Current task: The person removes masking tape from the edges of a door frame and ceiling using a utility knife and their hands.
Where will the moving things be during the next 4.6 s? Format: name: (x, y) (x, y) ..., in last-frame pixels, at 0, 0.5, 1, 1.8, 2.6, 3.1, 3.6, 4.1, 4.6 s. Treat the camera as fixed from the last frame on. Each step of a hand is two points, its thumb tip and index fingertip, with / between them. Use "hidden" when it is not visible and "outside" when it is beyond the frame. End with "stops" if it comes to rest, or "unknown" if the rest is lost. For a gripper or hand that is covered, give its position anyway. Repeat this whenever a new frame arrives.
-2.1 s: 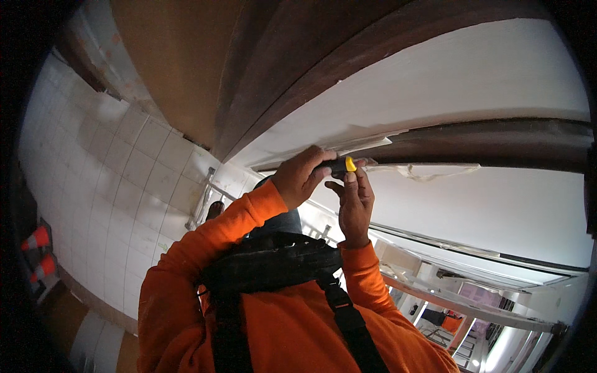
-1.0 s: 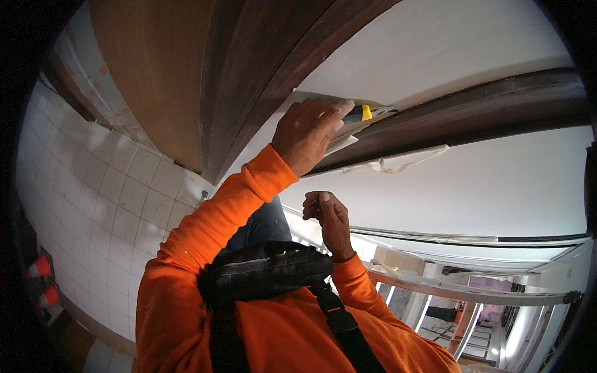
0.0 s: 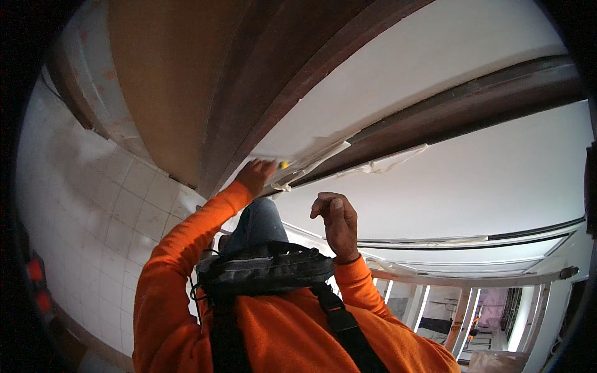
yellow and black utility knife: (279, 166) (315, 174) (341, 171) (360, 180) (348, 181) (354, 182) (347, 189) (348, 183) (345, 203)
left hand: (269, 174)/(277, 163) (315, 183)/(310, 166) (345, 132)/(348, 128) (356, 128)/(362, 120) (342, 124)/(346, 123) (337, 129)/(341, 127) (338, 131)/(340, 129) (337, 131)/(339, 128) (344, 135)/(342, 130)
right hand: (339, 202)/(319, 197) (334, 177)/(324, 168) (365, 144)/(348, 138) (371, 147)/(351, 152) (364, 149)/(347, 155) (365, 151)/(348, 158) (357, 159)/(342, 169) (361, 151)/(344, 158) (355, 172)/(335, 179)

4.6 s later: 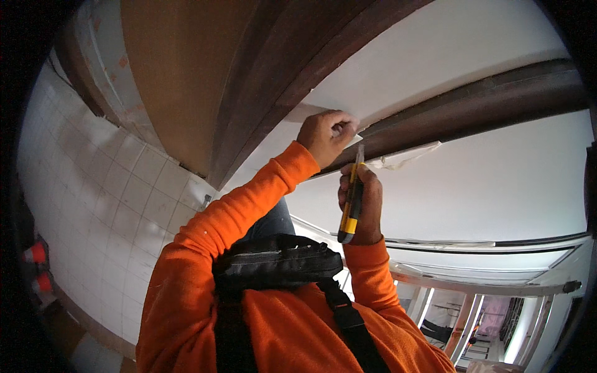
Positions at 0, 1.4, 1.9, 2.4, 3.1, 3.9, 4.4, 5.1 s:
yellow and black utility knife: (354, 197) (357, 180) (353, 177) (352, 177) (364, 183) (357, 192) (352, 200) (360, 179)
strip of white masking tape: (354, 141) (354, 141) (354, 141) (354, 141) (351, 136) (340, 146) (341, 144) (336, 147)
left hand: (355, 127)/(354, 122) (350, 126)/(349, 121) (355, 122)/(346, 121) (354, 121)/(346, 121) (361, 132)/(359, 123) (334, 127)/(334, 125) (327, 127)/(324, 138) (324, 146)/(313, 145)
right hand: (365, 165)/(345, 172) (369, 153)/(349, 154) (371, 143)/(350, 151) (367, 145)/(349, 152) (373, 151)/(360, 161) (371, 164)/(343, 166) (360, 167)/(333, 177) (374, 143)/(354, 152)

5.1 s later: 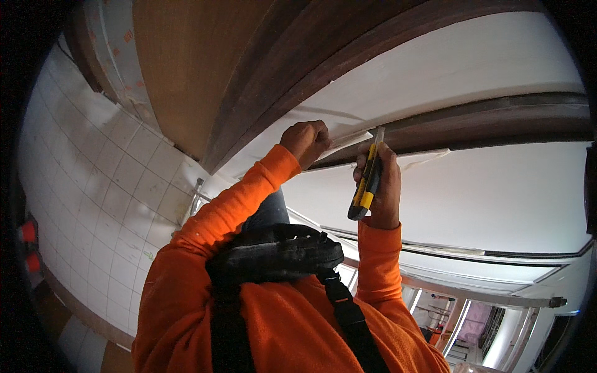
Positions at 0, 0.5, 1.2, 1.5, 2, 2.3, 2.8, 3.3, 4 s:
yellow and black utility knife: (368, 177) (342, 182) (360, 174) (356, 171) (352, 187) (359, 175) (349, 172) (344, 197) (357, 196)
left hand: (332, 141)/(321, 139) (327, 130)/(316, 133) (357, 137)/(355, 125) (355, 136)/(355, 121) (347, 128)/(341, 123) (355, 129)/(354, 124) (342, 118)/(344, 116) (351, 129)/(346, 123) (347, 139)/(345, 132)
right hand: (387, 143)/(365, 150) (364, 153)/(345, 161) (380, 141)/(360, 146) (376, 140)/(357, 143) (369, 152)/(348, 162) (380, 141)/(360, 148) (368, 141)/(351, 146) (358, 164)/(338, 171) (373, 176)/(351, 171)

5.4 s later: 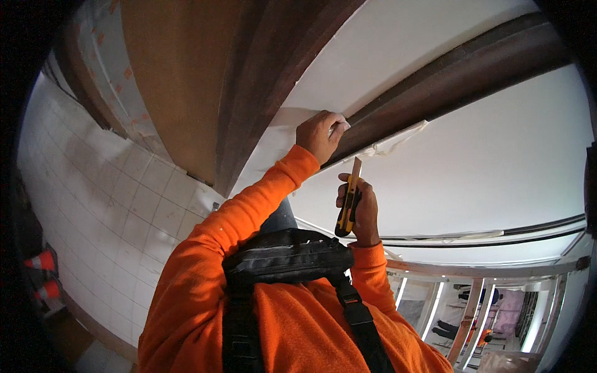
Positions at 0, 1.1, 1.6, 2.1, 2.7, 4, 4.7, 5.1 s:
yellow and black utility knife: (349, 200) (346, 204) (345, 204) (345, 206) (345, 209) (297, 166) (322, 148) (314, 193)
strip of white masking tape: (340, 129) (336, 127) (335, 129) (332, 134) (325, 140) (323, 145) hidden hidden
left hand: (347, 126)/(341, 119) (342, 125)/(343, 119) (334, 128)/(332, 124) (338, 130)/(333, 123) (322, 138)/(319, 136) (264, 135)/(254, 141) (414, 236)/(421, 228) (492, 300)/(500, 295)
right hand: (363, 179)/(341, 177) (359, 181)/(339, 181) (359, 182)/(337, 182) (356, 185)/(336, 184) (355, 190)/(336, 190) (306, 143)/(296, 146) (317, 145)/(310, 145) (357, 151)/(349, 151)

